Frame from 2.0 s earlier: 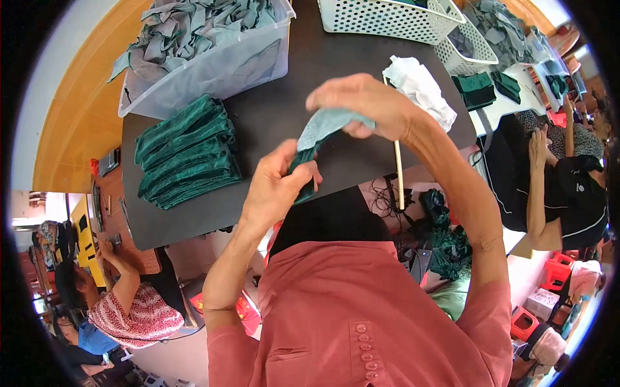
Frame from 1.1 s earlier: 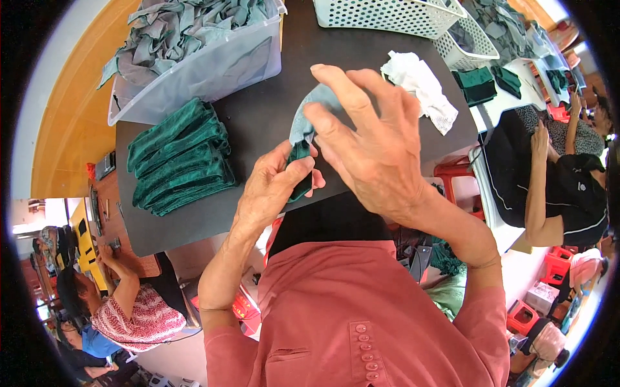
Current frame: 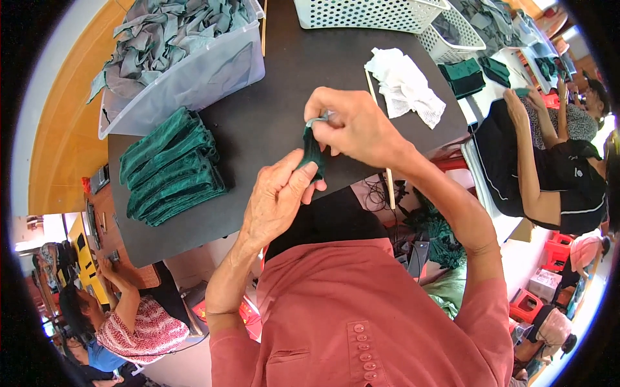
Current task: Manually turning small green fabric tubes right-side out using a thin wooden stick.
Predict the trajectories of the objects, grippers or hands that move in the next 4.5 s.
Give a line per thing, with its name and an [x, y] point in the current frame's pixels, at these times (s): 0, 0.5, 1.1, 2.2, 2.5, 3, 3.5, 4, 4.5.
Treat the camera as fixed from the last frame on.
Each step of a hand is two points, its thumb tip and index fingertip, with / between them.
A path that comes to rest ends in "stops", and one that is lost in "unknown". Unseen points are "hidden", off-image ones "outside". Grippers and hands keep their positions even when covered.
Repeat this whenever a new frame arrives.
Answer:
green velvet fabric tube with grey-blue reverse: [312, 145] [325, 138] [329, 123] [315, 132] [316, 87] [318, 128] [324, 105] [319, 107] [316, 99]
left hand: [313, 164]/[316, 172] [337, 167]/[331, 181] [344, 161]/[334, 168] [302, 102]/[316, 87] [317, 100]/[329, 89] [295, 89]/[324, 78] [314, 107]/[328, 99] [308, 71]/[321, 67] [314, 102]/[333, 94]
right hand: [315, 125]/[316, 119] [320, 121]/[315, 114] [313, 109]/[308, 101] [320, 112]/[311, 84] [328, 106]/[317, 77] [323, 113]/[321, 70] [333, 98]/[335, 50] [333, 90]/[321, 51] [328, 99]/[323, 54]

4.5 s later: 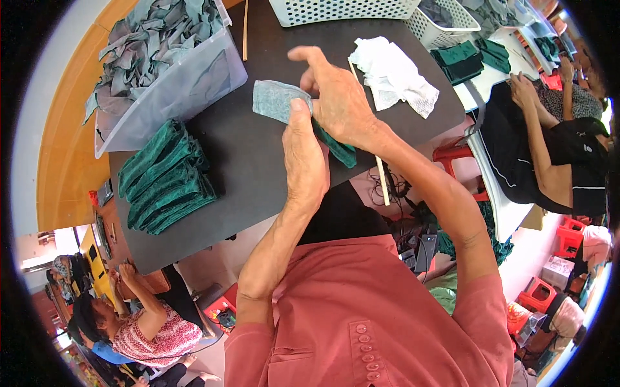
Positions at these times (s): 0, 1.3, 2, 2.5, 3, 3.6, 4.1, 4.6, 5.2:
green velvet fabric tube with grey-blue reverse: [298, 99] [313, 110] [316, 113] [322, 108] [325, 112] [324, 121] [327, 124] [317, 119] [316, 129]
left hand: [294, 102]/[317, 92] [295, 99]/[311, 103] [293, 102]/[315, 113] [303, 94]/[322, 106] [315, 117]/[325, 124] [300, 105]/[312, 107] [306, 122]/[317, 121] [292, 113]/[304, 112] [289, 119]/[300, 116]
right hand: [312, 97]/[301, 52] [309, 96]/[315, 88] [306, 99]/[317, 89] [314, 95]/[319, 83] [317, 103]/[320, 84] [316, 110]/[323, 99] [312, 114]/[325, 100] [302, 106]/[309, 94] [300, 114]/[305, 95]

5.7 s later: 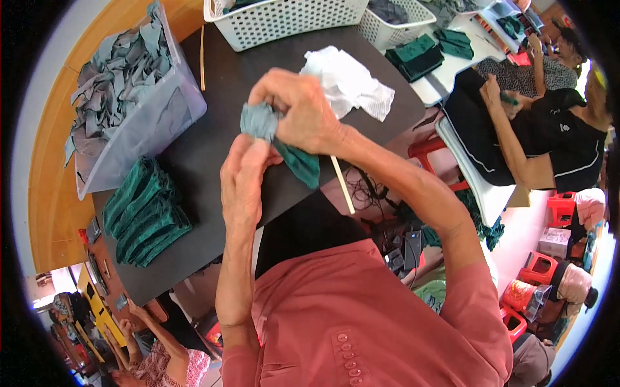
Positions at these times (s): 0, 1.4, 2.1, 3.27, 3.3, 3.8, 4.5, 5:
green velvet fabric tube with grey-blue reverse: [264, 126] [258, 99] [243, 128] [257, 130] [260, 130] [246, 155] [236, 130] [236, 132]
left hand: [258, 141]/[268, 137] [242, 106]/[248, 108] [246, 115]/[248, 118] [235, 159]/[238, 129] [241, 163]/[245, 130] [211, 148]/[226, 162] [179, 184]/[217, 194] [229, 153]/[225, 137]
right hand: [258, 114]/[261, 101] [260, 109]/[262, 101] [256, 123]/[240, 107] [275, 77]/[245, 102] [268, 82]/[240, 106] [246, 172]/[223, 140] [279, 81]/[273, 93] [309, 124]/[307, 112]

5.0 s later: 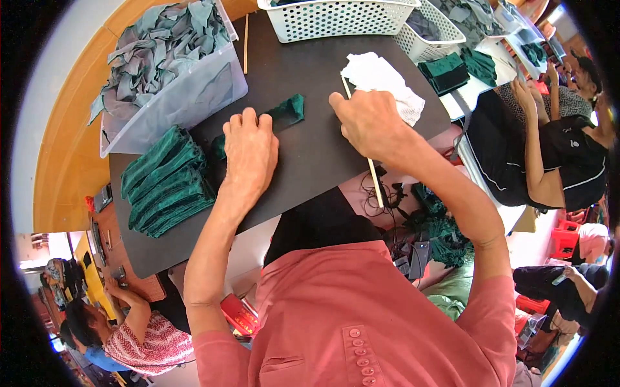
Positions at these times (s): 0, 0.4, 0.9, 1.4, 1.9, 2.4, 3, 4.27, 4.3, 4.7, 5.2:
green velvet fabric tube with grey-blue reverse: [278, 116] [272, 116] [286, 141] [280, 146] [291, 153] [308, 145] [309, 156] [319, 146] [320, 145] [316, 150] [316, 149]
thin pale wooden stick: [371, 164] [340, 109] [338, 109] [338, 152] [323, 149] [326, 151] [330, 154] hidden hidden hidden hidden
left hand: [267, 135]/[267, 119] [259, 104]/[272, 108] [275, 122]/[288, 116] [272, 128]/[286, 122] [292, 137]/[298, 133] [294, 144]/[301, 148] [288, 123]/[298, 118] [312, 147]/[305, 155] [312, 147]/[306, 155] [302, 140]/[287, 165] [304, 148]/[291, 167]
right hand: [347, 121]/[348, 109] [349, 116]/[348, 105] [355, 131]/[356, 117] [352, 156]/[337, 144] [336, 157]/[324, 144] [327, 147]/[319, 137] [335, 148]/[328, 148] [333, 156]/[339, 153] stops

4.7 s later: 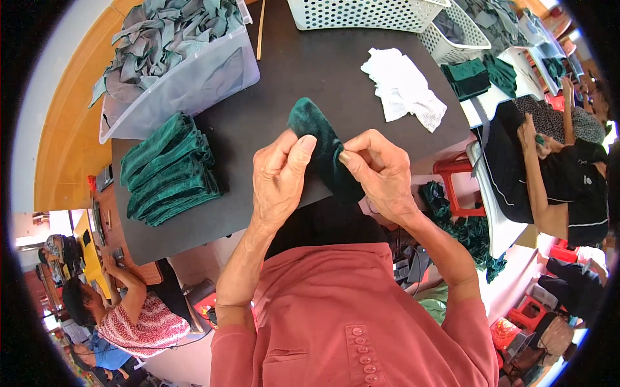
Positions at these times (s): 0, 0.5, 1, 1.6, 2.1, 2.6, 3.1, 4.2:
thin pale wooden stick: hidden hidden [342, 156] [342, 160] hidden hidden hidden [362, 209]
left hand: [312, 138]/[294, 163] [313, 147]/[298, 166] [291, 132]/[296, 125] [294, 136]/[299, 137] [298, 142]/[303, 147] [286, 139]/[295, 137] [280, 140]/[303, 134] [286, 140]/[291, 114]

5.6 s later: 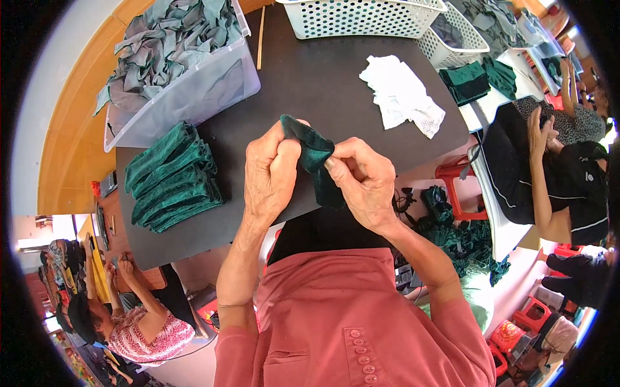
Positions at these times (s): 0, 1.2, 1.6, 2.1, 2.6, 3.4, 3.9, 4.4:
green velvet fabric tube with grey-blue reverse: [317, 158] [320, 146] [308, 147] [287, 153] [314, 126] [318, 139] [323, 142] [325, 148]
left hand: [290, 141]/[307, 136] [252, 112]/[280, 111] [308, 92]/[300, 110] [274, 74]/[296, 62] [299, 121]/[318, 119] [307, 134]/[310, 138] [305, 146]/[305, 157] [313, 154]/[312, 163]
right hand: [327, 162]/[331, 162] [339, 155]/[337, 158] [356, 153]/[352, 144] [343, 167]/[333, 155] [341, 164]/[326, 155] [344, 149]/[341, 133] [345, 151]/[342, 139] [344, 156]/[337, 134]

